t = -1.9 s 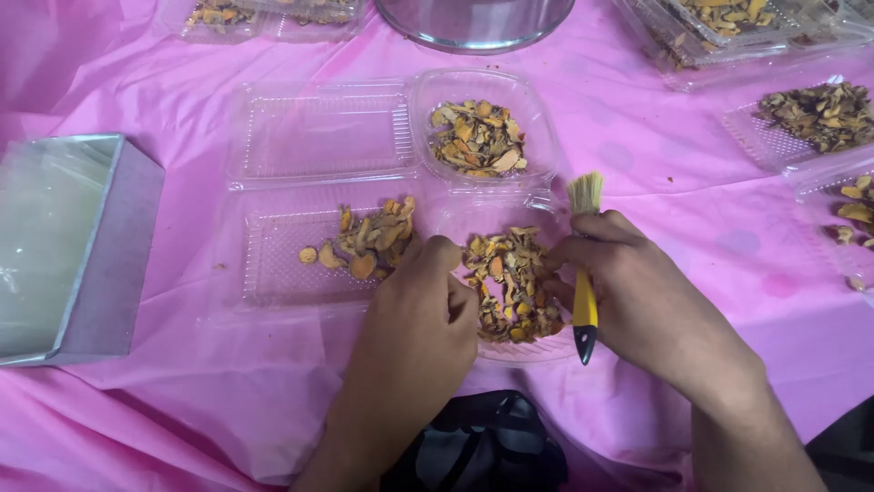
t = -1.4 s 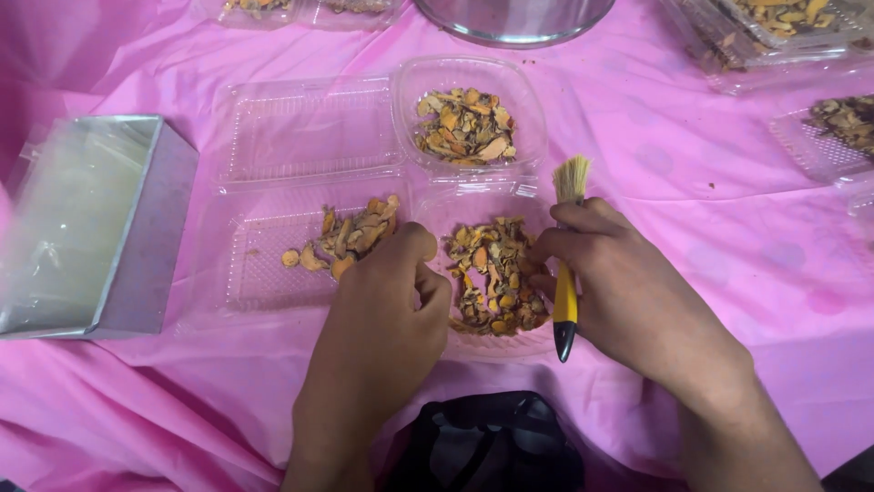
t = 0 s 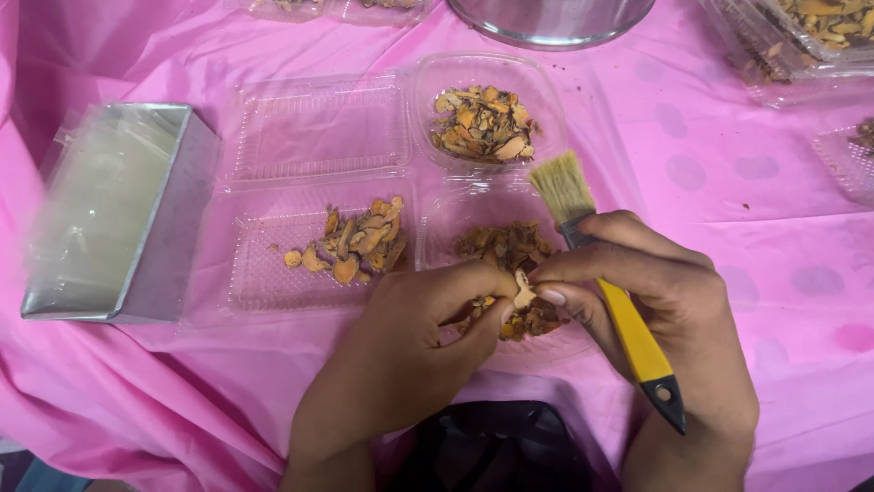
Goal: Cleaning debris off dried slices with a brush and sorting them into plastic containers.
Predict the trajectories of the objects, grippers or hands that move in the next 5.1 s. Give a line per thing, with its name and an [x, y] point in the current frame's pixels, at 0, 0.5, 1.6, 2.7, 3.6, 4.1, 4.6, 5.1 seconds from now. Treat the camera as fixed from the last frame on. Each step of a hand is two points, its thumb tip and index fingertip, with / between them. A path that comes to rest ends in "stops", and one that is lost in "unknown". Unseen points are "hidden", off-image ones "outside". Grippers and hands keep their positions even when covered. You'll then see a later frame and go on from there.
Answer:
yellow-handled brush: [610, 290] [622, 294] [608, 374] [666, 373] [629, 324] [625, 349] [708, 387] [633, 384]
pale lobed dried slice: [523, 290] [513, 282] hidden [510, 264] [539, 283] [523, 300] [509, 289] [508, 285]
left hand: [507, 311]/[519, 307] [490, 311]/[487, 314] [491, 268]/[499, 277] [493, 294]/[496, 301] [512, 306]/[521, 311] [508, 296]/[507, 323] [493, 294]/[498, 305] [495, 291]/[501, 302]
right hand: [547, 285]/[540, 279] [564, 270]/[547, 233] [599, 342]/[589, 302] [646, 338]/[647, 311] [553, 290]/[555, 281] [539, 305]/[550, 311] [652, 344]/[678, 308] [594, 349]/[578, 363]

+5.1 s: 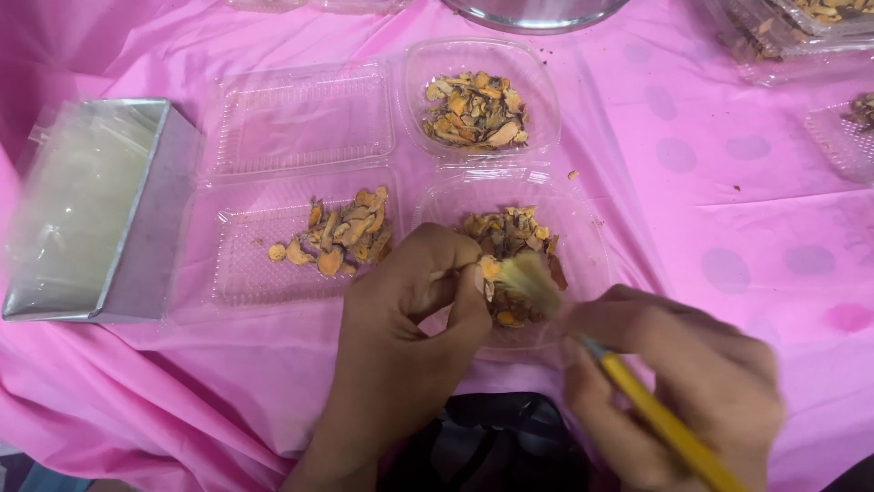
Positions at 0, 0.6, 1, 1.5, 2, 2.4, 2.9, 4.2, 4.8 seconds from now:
yellow-handled brush: [615, 369] [616, 362] [651, 372] [602, 387] [680, 257] [532, 281] [527, 280] [549, 282] [605, 282]
pale lobed dried slice: [489, 272] [486, 266] [476, 254] [471, 252] hidden hidden hidden hidden hidden
left hand: [477, 279]/[481, 290] [476, 272]/[476, 290] [465, 263]/[467, 266] [457, 265]/[459, 248] [307, 241]/[279, 210] [456, 261]/[454, 287] [461, 261]/[457, 284] [460, 265]/[449, 292] [477, 272]/[485, 252]
right hand: [575, 334]/[559, 349] [567, 328]/[553, 312] [597, 342]/[635, 314] [539, 359]/[547, 341] [637, 211]/[601, 208] [517, 291]/[490, 283] [505, 297]/[490, 285] [503, 293]/[486, 286] [498, 263]/[490, 262]

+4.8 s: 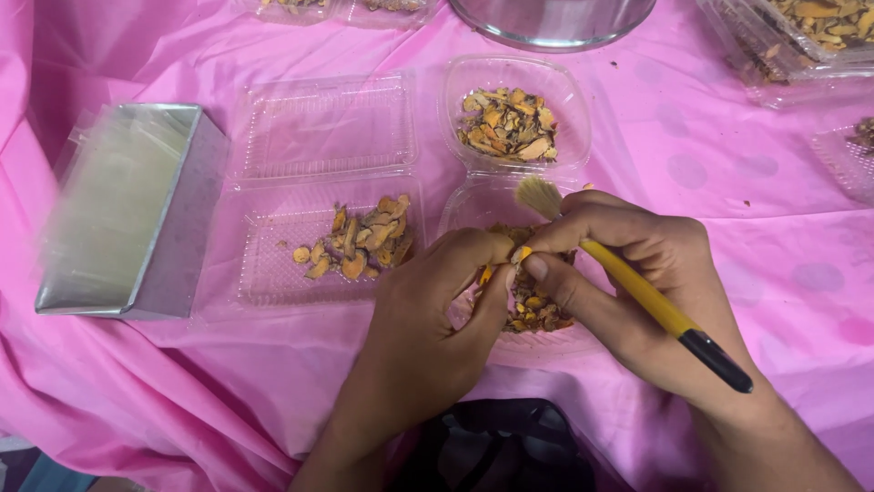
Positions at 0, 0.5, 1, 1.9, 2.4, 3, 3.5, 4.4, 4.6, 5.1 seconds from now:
yellow-handled brush: [634, 284] [676, 336] [694, 363] [638, 372] [588, 387] [638, 371] [610, 391] [630, 297] [630, 294] [726, 359]
small orange dried slice: [522, 254] [509, 253] [517, 264] [502, 243] [498, 241] [502, 245] [489, 236] [511, 279] [517, 281] [510, 269]
left hand: [509, 273]/[516, 255] [492, 276]/[485, 279] [497, 289]/[498, 292] [488, 273]/[488, 272] [488, 265]/[483, 272] [490, 268]/[486, 276] [477, 260]/[476, 259] [492, 280]/[507, 282] [503, 286]/[508, 299] [499, 288]/[499, 293]
right hand: [529, 265]/[522, 264] [648, 298]/[704, 226] [607, 323]/[588, 315] [605, 339]/[638, 298] [562, 363]/[553, 352] [602, 338]/[614, 308] [556, 358]/[533, 339] [534, 280]/[526, 270] [529, 270]/[524, 257] [589, 308]/[583, 271]

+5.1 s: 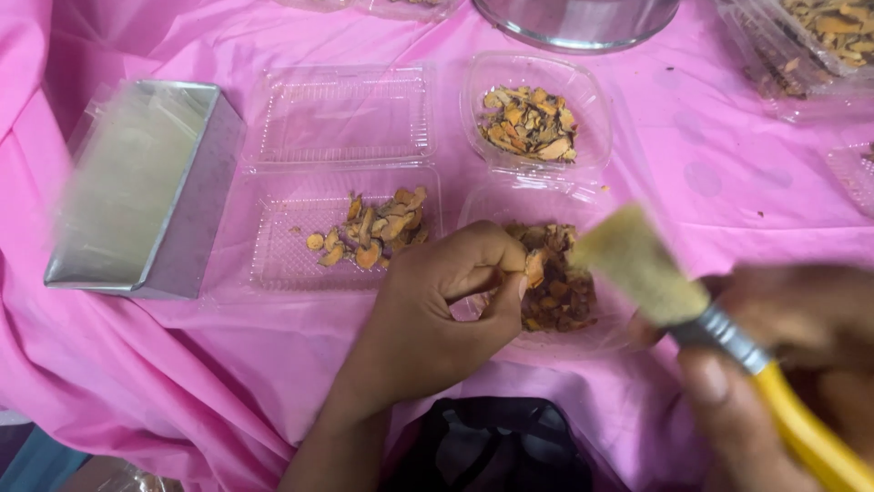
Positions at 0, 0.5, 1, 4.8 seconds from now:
yellow-handled brush: [758, 366] [736, 348] [594, 391] [720, 313]
small orange dried slice: [534, 268] [534, 265] [528, 243] hidden
left hand: [520, 286]/[522, 291] [511, 285]/[510, 301] [511, 265]/[519, 267] unknown
right hand: [617, 310]/[612, 272] [650, 297]/[651, 274] [552, 363]/[549, 346] [726, 320]/[678, 328]

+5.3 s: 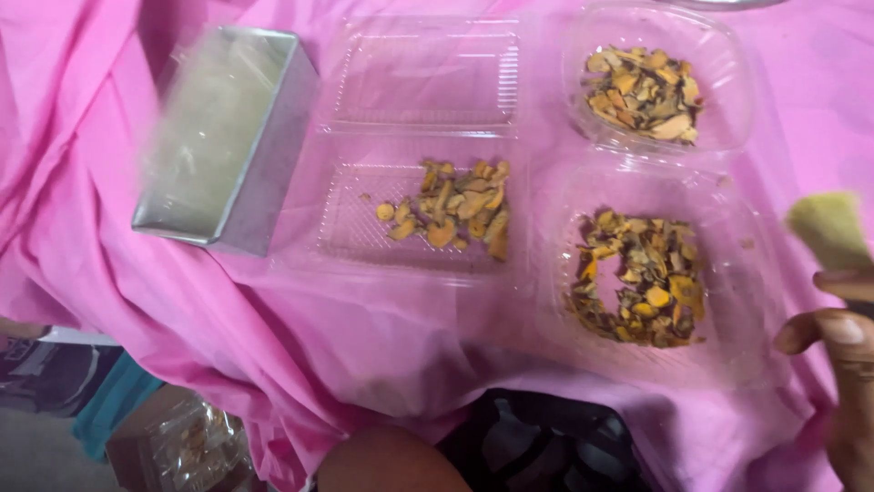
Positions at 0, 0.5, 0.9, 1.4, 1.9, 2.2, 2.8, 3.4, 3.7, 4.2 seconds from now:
yellow-handled brush: [847, 260] [816, 323] [749, 289] [830, 321] [807, 324] [816, 316] [811, 342] [808, 338] [837, 335] [836, 327]
bright orange dried slice: hidden hidden hidden [668, 267] [658, 281] [656, 280] [646, 293] [658, 297] stops
right hand: [835, 304]/[822, 292] [746, 324]/[704, 283] [679, 309]/[653, 271] [701, 292]/[680, 252] [672, 292]/[670, 271] [670, 286]/[674, 265] [672, 318]/[678, 274] [658, 320]/[662, 306] [662, 334]/[668, 315] [672, 311]/[670, 293]

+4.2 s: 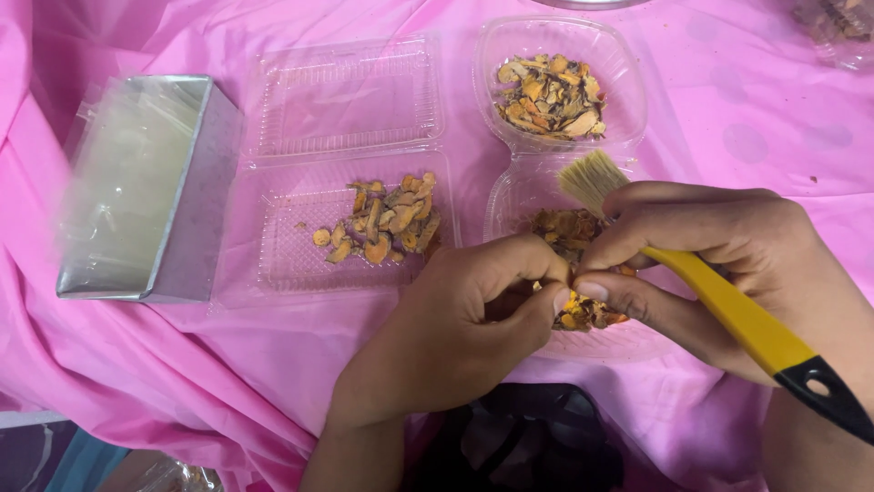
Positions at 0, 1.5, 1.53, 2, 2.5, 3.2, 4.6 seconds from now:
yellow-handled brush: [714, 290] hidden hidden [777, 357] [705, 371] [716, 318] [724, 229]
bright orange dried slice: [571, 290] [568, 255] [566, 252] [570, 264] [561, 264] hidden hidden
left hand: [558, 294]/[563, 306] [549, 297]/[538, 294] [545, 301]/[543, 292] [540, 272]/[541, 282] [542, 274]/[541, 288] [592, 287]/[585, 314] [407, 204]/[397, 209]

